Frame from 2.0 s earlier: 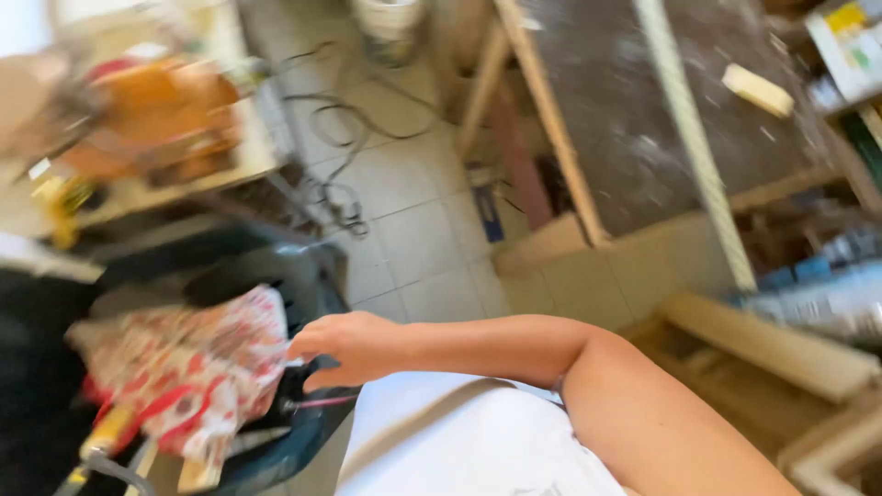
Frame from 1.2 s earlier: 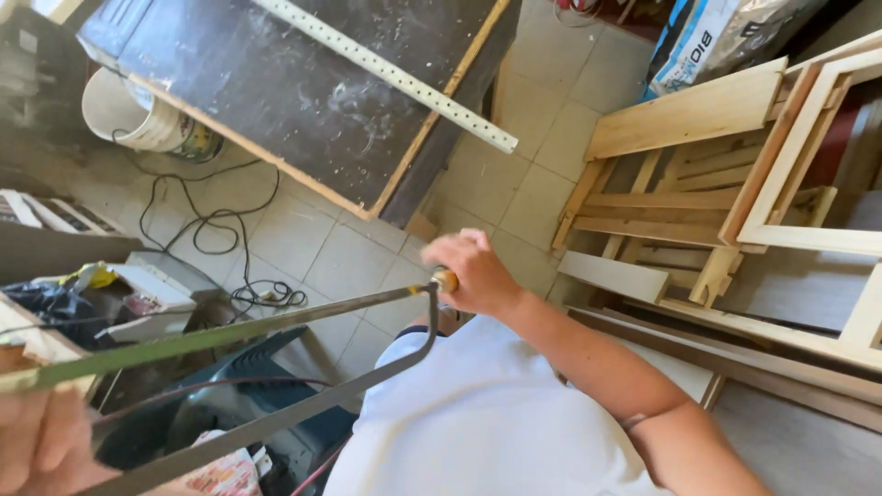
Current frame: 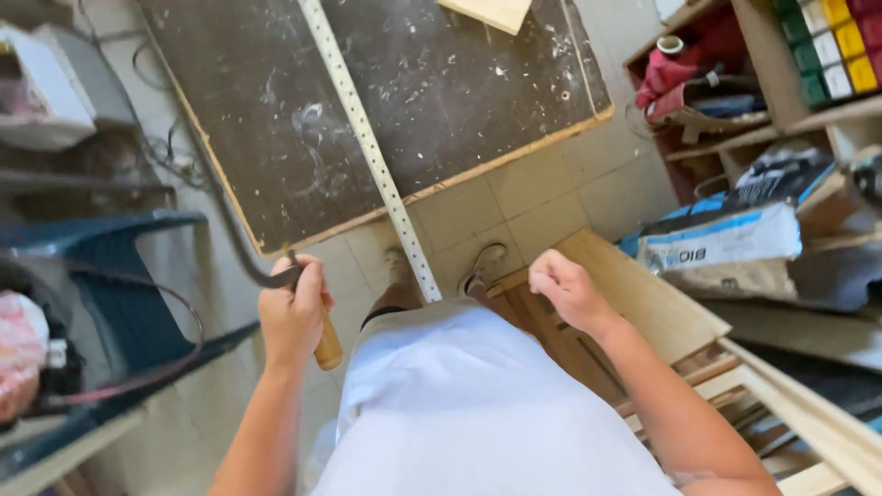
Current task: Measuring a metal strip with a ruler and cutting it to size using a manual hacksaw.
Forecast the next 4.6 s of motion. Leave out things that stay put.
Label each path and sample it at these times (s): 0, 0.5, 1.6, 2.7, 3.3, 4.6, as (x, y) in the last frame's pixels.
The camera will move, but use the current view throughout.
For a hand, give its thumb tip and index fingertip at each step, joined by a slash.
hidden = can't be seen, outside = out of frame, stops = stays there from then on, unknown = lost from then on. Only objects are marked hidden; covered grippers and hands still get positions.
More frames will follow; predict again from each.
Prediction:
hacksaw with wooden handle: (227, 193) (347, 123) (420, 79) (403, 90) stops
perforated metal angle strip: (361, 131) (361, 131) (361, 131) (343, 77) (337, 74) (330, 55)
left hand: (314, 266)/(322, 276) (379, 256)/(378, 258) (447, 194)/(438, 189) (442, 301)/(422, 303) (451, 294)/(450, 291) (450, 283)/(433, 281)
right hand: (527, 276)/(532, 284) (518, 264)/(530, 270) outside/(731, 15) (400, 177)/(350, 202) (396, 171)/(351, 198) (393, 172)/(352, 198)

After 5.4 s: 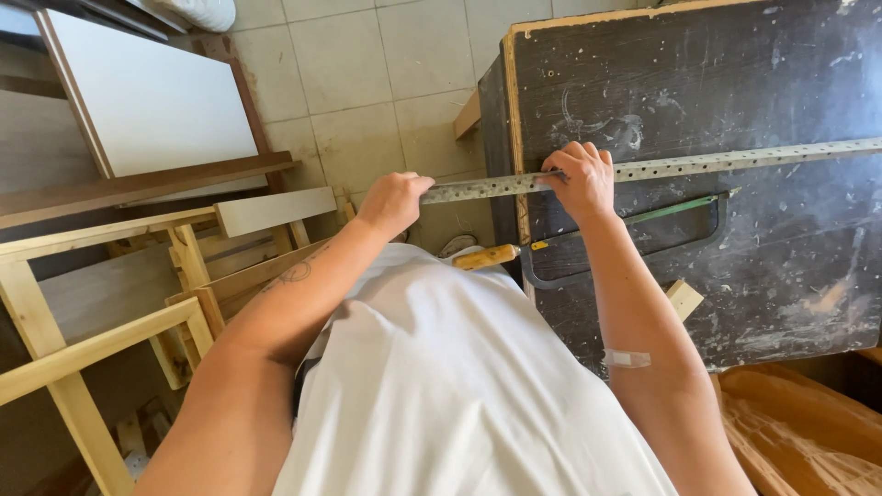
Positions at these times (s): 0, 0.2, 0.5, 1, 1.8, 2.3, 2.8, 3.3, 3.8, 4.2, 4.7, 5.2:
hacksaw with wooden handle: (634, 240) (634, 240) (634, 240) (634, 240) (491, 263) (474, 299) (446, 360) (432, 311) (483, 280) (502, 249) (519, 231) (515, 229)
perforated metal angle strip: (682, 165) (682, 165) (680, 167) (691, 168) (766, 167) (761, 179) (791, 198) (707, 215) (711, 212) (716, 219) (725, 210) (714, 214)
left hand: (417, 191)/(429, 191) (418, 188)/(427, 193) (422, 188)/(432, 191) (468, 260)/(469, 237) (353, 289)/(364, 263) unknown
right hand: (540, 182)/(547, 171) (539, 181)/(550, 170) (541, 177)/(554, 168) (545, 174)/(559, 165) (533, 173)/(548, 162) (530, 169)/(544, 158) (533, 177)/(543, 162) (541, 179)/(548, 173) (544, 174)/(548, 163) (521, 176)/(528, 171) (532, 170)/(539, 168) (520, 169)/(528, 173)

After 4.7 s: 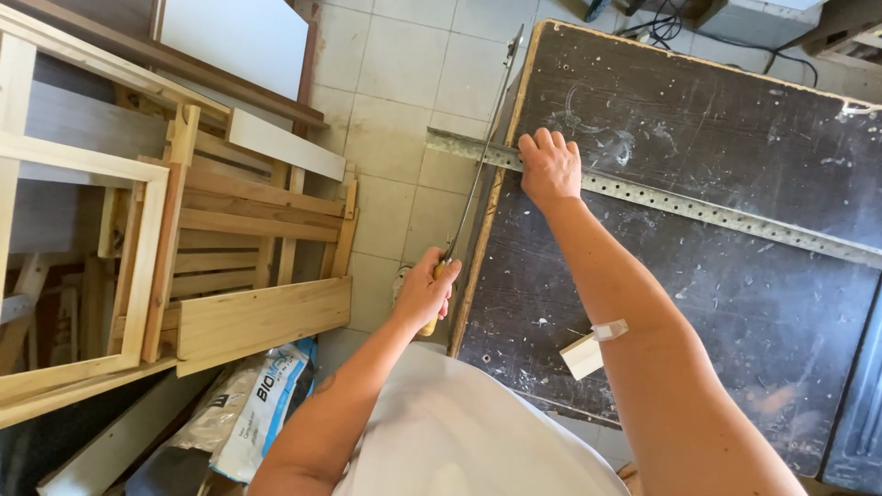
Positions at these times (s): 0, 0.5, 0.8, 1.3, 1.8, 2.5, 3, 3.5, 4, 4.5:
hacksaw with wooden handle: (481, 165) (480, 171) (484, 151) (491, 122) (497, 123) (493, 117) (488, 117) (476, 109) (458, 126) (485, 128)
perforated metal angle strip: (682, 205) (669, 202) (669, 197) (677, 200) (678, 200) (676, 199) (673, 198) (668, 191) stops
left hand: (459, 263)/(453, 269) (451, 259)/(448, 269) (460, 247)/(450, 262) (473, 216)/(467, 233) (476, 211)/(467, 220) (475, 215)/(467, 230) (474, 219)/(463, 232) (466, 206)/(455, 229) (443, 235)/(440, 258) (467, 227)/(455, 248)
right hand: (522, 157)/(528, 154) (511, 148)/(517, 153) (514, 145)/(523, 152) (513, 143)/(523, 153) (510, 143)/(523, 154) (515, 144)/(517, 153) (509, 148)/(519, 149) (489, 166)/(518, 125) (501, 157)/(514, 131) (508, 152)/(516, 130)

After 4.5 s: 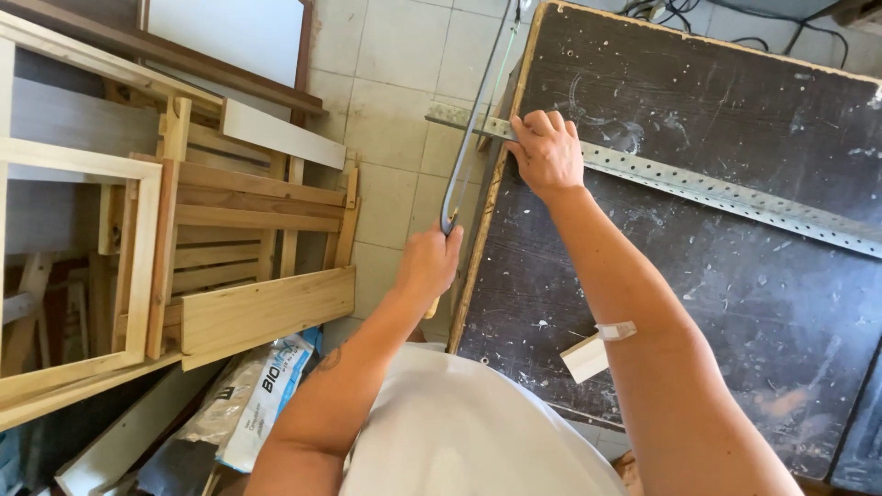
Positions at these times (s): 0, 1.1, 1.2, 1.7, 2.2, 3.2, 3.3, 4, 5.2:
hacksaw with wooden handle: (478, 124) (497, 111) (496, 111) (497, 86) (497, 89) (500, 89) (500, 90) (503, 77) (498, 74)
left hand: (460, 229)/(449, 249) (478, 206)/(468, 219) (476, 207)/(467, 219) (479, 177)/(473, 190) (483, 179)/(469, 198) (482, 180)/(466, 189) (485, 183)/(469, 194) (483, 171)/(469, 183) (480, 171)/(468, 181)
right hand: (505, 145)/(514, 122) (503, 135)/(512, 119) (502, 136)/(510, 126) (504, 135)/(515, 141) (505, 133)/(515, 139) (512, 124)/(522, 130) (515, 127)/(521, 126) (511, 127)/(513, 139) (504, 129)/(511, 142)

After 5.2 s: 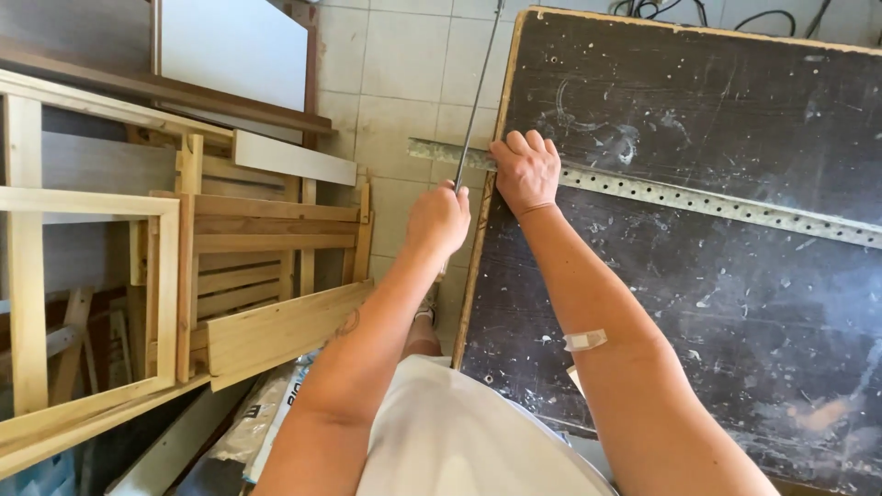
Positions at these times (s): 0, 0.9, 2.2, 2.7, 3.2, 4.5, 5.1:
hacksaw with wooden handle: (478, 94) (484, 102) (429, 130) (400, 169) (546, 290) (626, 284) (636, 328)
perforated metal angle strip: (675, 197) (676, 198) (684, 198) (785, 218) (703, 210) stops
left hand: (467, 192)/(458, 201) (468, 193)/(461, 202) (438, 230)/(434, 238) (408, 310)/(406, 327) (437, 394)/(420, 394) (537, 361)/(529, 349) (599, 378)/(598, 342)
right hand: (492, 146)/(501, 158) (495, 144)/(501, 157) (498, 145)/(502, 154) (576, 217)/(589, 184) outside outside outside

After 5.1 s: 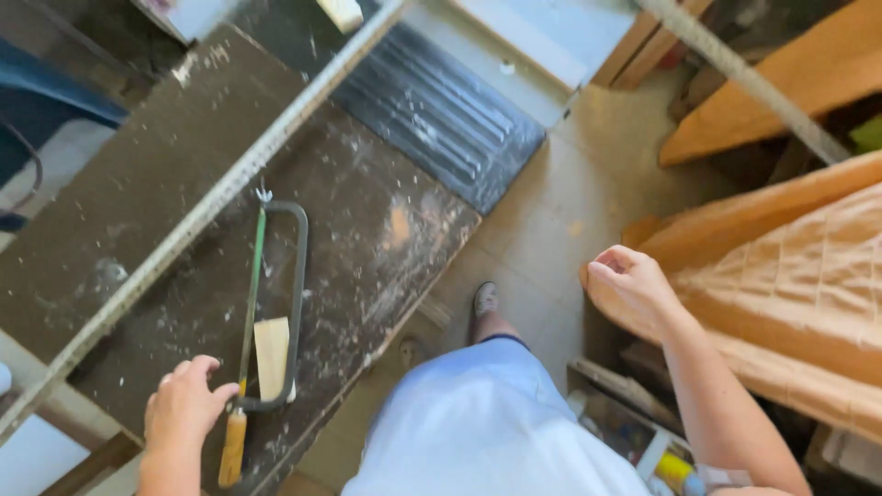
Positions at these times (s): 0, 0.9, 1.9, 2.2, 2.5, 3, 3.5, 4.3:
perforated metal angle strip: (248, 168) (364, 45) (384, 35) (365, 90) (361, 104) (366, 118) (278, 181) (216, 218)
left hand: (237, 384)/(215, 367) (262, 146)/(267, 141) (291, 114)/(296, 100) (331, 89)/(335, 88) (348, 92)/(348, 94) (344, 148)/(328, 123) (25, 450)/outside (59, 409)/(45, 418)
right hand: (594, 264)/(598, 269) outside outside unknown

